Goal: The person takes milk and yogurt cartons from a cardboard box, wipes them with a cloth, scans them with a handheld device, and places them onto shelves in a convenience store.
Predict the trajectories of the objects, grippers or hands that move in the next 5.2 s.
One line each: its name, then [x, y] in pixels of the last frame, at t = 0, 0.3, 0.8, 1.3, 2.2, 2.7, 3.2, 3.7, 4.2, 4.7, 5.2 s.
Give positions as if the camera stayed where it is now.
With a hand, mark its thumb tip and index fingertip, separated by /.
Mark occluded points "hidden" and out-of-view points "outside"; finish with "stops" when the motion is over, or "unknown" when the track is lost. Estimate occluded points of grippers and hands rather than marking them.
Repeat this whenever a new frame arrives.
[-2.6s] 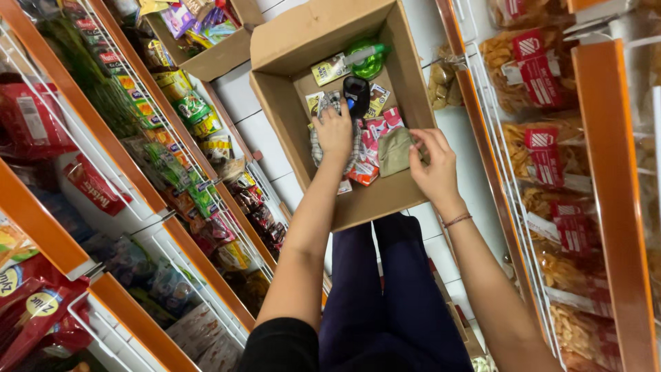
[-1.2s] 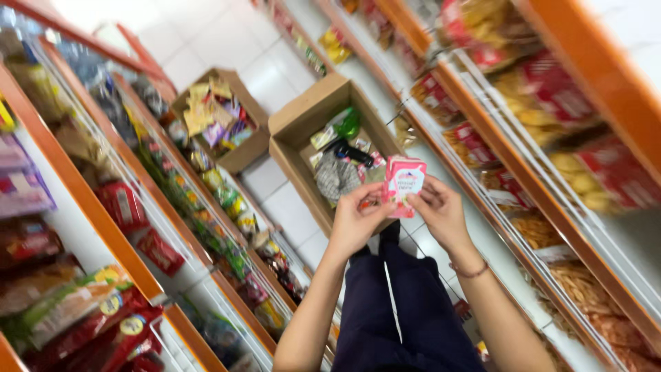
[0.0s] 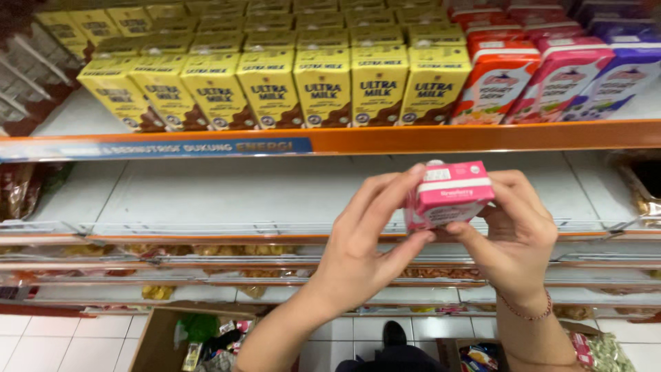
small pink strawberry yogurt carton: [447, 196] [617, 90] [613, 30] [600, 15] [587, 17] [607, 10] [593, 25] [590, 35] [595, 43] hidden hidden
left hand: [429, 239]/[416, 173] [575, 140]/[607, 82] [595, 76]/[616, 5] [585, 57]/outside [568, 63]/outside [561, 56]/outside [554, 59]/[598, 1] [556, 80]/[595, 26] [551, 115]/[604, 67] [324, 295]/[313, 274] [261, 353]/[256, 347]
right hand: [450, 221]/[469, 178] [604, 123]/[642, 80] [599, 73]/[647, 33] [582, 61]/[628, 20] [577, 65]/[620, 24] [635, 35]/outside [647, 27]/outside [628, 48]/outside [596, 119]/[613, 108] [322, 295]/[324, 284] [246, 312]/[239, 307]

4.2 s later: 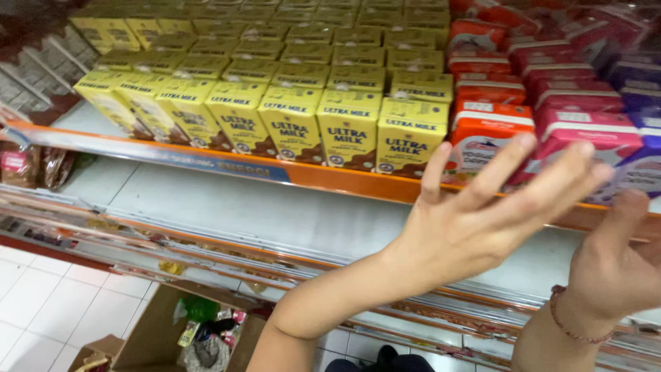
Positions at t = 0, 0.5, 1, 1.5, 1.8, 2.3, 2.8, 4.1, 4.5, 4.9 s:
purple blueberry yogurt carton: hidden hidden [277, 321] [277, 321] [268, 318] [249, 313] [249, 329] [252, 324] [256, 313] [216, 350]
olive green cloth: hidden [250, 315] [250, 315] [250, 315] [257, 307] [197, 296] [164, 344] [149, 338] [184, 361] [126, 352]
left hand: [523, 214]/[581, 179] [290, 320]/[283, 298] [243, 349]/[241, 342] [279, 332]/[287, 317] [281, 327]/[281, 311] [237, 311]/[218, 292] [191, 336]/[210, 323] [197, 351]/[186, 307] [199, 359]/[212, 326] [147, 361]/[166, 319]
right hand: [614, 219]/[637, 211] [265, 328]/[268, 318] [232, 309]/[227, 303] [259, 310]/[254, 304] [264, 312]/[260, 305] [245, 319]/[248, 301] [231, 328]/[225, 321] [226, 330]/[234, 303] [243, 323]/[241, 306] [207, 340]/[217, 320]

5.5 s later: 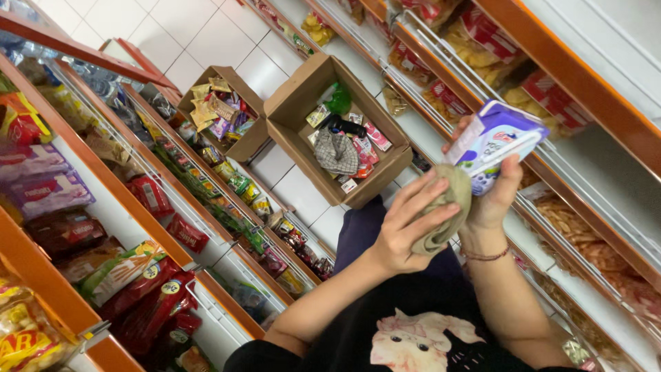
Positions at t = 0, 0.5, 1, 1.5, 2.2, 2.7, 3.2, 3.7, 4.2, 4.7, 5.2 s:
purple blueberry yogurt carton: [496, 147] [418, 155] [412, 176] [398, 163] [419, 147] [409, 149] [427, 149] [391, 178] [433, 169] [442, 147] [411, 141]
olive green cloth: [444, 207] [368, 165] [363, 159] stops
checkered cloth: [336, 152] [336, 152] [323, 142] [321, 125] [329, 147] [296, 175] [353, 208] [333, 174] [338, 183] [350, 161] [329, 163]
left hand: [445, 235]/[450, 205] [364, 162]/[361, 155] [348, 164]/[329, 140] [326, 146]/[313, 129] [383, 188]/[376, 165] [346, 189]/[335, 162] [382, 231]/[379, 214] [380, 213]/[351, 138] [375, 205]/[380, 158] [379, 204]/[375, 173] [364, 167]/[352, 162]
right hand: [515, 160]/[476, 129] [424, 147]/[409, 136] [390, 171]/[396, 155] [399, 142]/[391, 132] [412, 153]/[394, 126] [438, 141]/[389, 106] [422, 159]/[410, 137] [401, 175]/[385, 160] [444, 175]/[404, 140] [467, 129]/[426, 115] [403, 125]/[402, 118]

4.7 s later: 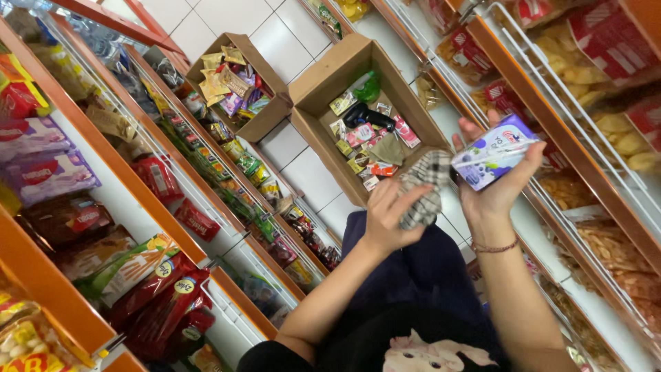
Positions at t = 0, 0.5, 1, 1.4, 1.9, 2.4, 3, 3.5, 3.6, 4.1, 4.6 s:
purple blueberry yogurt carton: [496, 153] [443, 127] [435, 130] [430, 127] [426, 103] [425, 103] [440, 130] [439, 133] [451, 126] outside outside
checkered cloth: [423, 188] [351, 152] stops
black handheld barcode scanner: [366, 116] [366, 116] [356, 115] [358, 110] [378, 134] [386, 163] [349, 123] [369, 117] stops
left hand: [421, 216]/[424, 184] [384, 155]/[371, 147] [384, 116]/[358, 108] [376, 109]/[349, 122] [385, 174]/[375, 154] [393, 200]/[382, 173] [371, 136]/[353, 124] [409, 129]/[412, 112] [439, 147]/[441, 112] outside unknown
right hand: [547, 144]/[490, 118] [450, 121]/[447, 111] [437, 125]/[440, 115] [431, 122]/[435, 111] [429, 97]/[429, 86] [430, 95]/[427, 87] [440, 124]/[446, 112] [452, 132]/[446, 112] [458, 140]/[461, 106] [642, 223]/outside outside

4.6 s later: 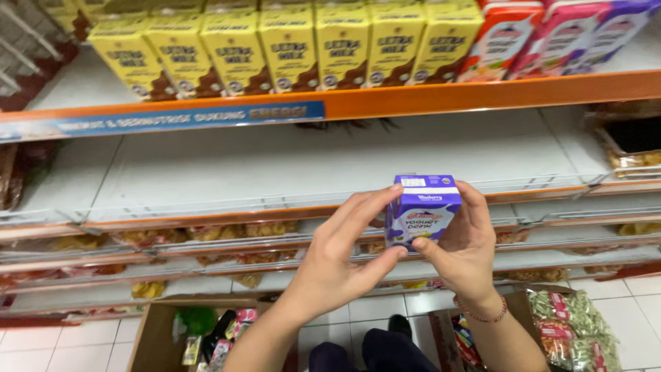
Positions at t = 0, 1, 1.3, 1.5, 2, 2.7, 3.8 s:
purple blueberry yogurt carton: [423, 212] outside outside outside outside outside hidden
left hand: [400, 251]/[398, 190] [588, 5]/outside [598, 9]/outside [604, 9]/outside outside [569, 3]/outside [309, 299]/[285, 264]
right hand: [415, 240]/[448, 180] [621, 14]/outside outside outside outside [603, 5]/outside [329, 274]/[330, 261]

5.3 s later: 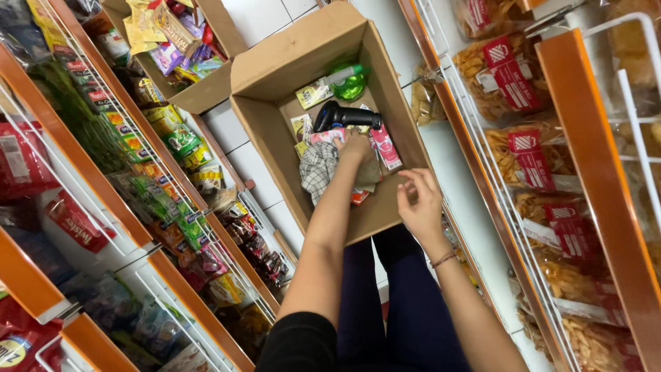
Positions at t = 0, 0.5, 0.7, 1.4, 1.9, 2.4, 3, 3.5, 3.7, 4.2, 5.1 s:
tall pink strawberry yogurt carton: hidden hidden [365, 146] [507, 318] outside hidden hidden hidden hidden hidden hidden
left hand: [369, 153]/[364, 136] [378, 164]/[369, 147] [374, 156]/[361, 144] outside/[508, 362] unknown
right hand: [401, 187]/[400, 174] [402, 186]/[401, 172] [406, 181]/[405, 168] [454, 344]/[542, 304] outside outside unknown

